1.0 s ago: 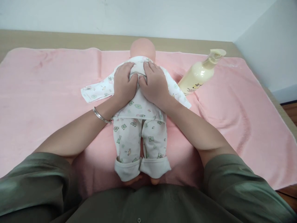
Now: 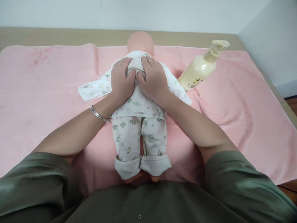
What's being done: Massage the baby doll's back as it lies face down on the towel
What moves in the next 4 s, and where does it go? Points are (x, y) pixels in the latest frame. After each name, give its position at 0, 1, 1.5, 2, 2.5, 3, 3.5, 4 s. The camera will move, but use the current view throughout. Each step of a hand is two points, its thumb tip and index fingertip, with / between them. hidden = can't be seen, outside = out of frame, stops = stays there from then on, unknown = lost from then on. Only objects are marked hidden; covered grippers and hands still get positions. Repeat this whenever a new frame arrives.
right hand: (139, 70)/(140, 57) (139, 70)/(139, 56) (138, 70)/(137, 56) (134, 71)/(134, 55) (135, 69)/(134, 55) (137, 73)/(134, 52) (135, 71)/(133, 58) (134, 71)/(134, 52)

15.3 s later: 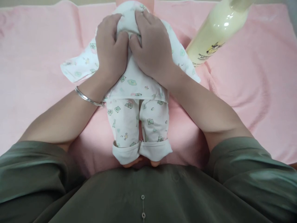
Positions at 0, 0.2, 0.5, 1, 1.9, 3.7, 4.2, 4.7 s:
baby doll in white patterned pajamas: (136, 77) (137, 78) (137, 80) (137, 83) stops
right hand: (136, 36)/(135, 14) (136, 38)/(135, 16) (134, 37)/(133, 12) (133, 38)/(136, 13) (127, 34)/(132, 21) (126, 36)/(124, 14) (135, 37)/(134, 15) (132, 46)/(133, 24)

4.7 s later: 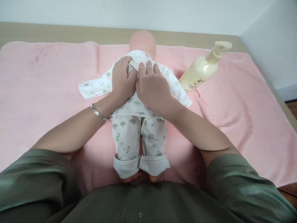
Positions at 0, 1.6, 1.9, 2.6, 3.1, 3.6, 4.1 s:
right hand: (139, 77)/(140, 63) (144, 69)/(138, 60) (142, 71)/(137, 56) (143, 69)/(137, 57) (140, 72)/(134, 57) (139, 74)/(131, 61) (184, 17)/outside

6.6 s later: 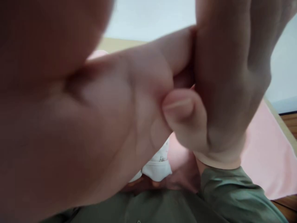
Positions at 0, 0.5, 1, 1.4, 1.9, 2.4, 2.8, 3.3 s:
baby doll in white patterned pajamas: (155, 155) (155, 155) (155, 155) (146, 109) (144, 108) (142, 107) stops

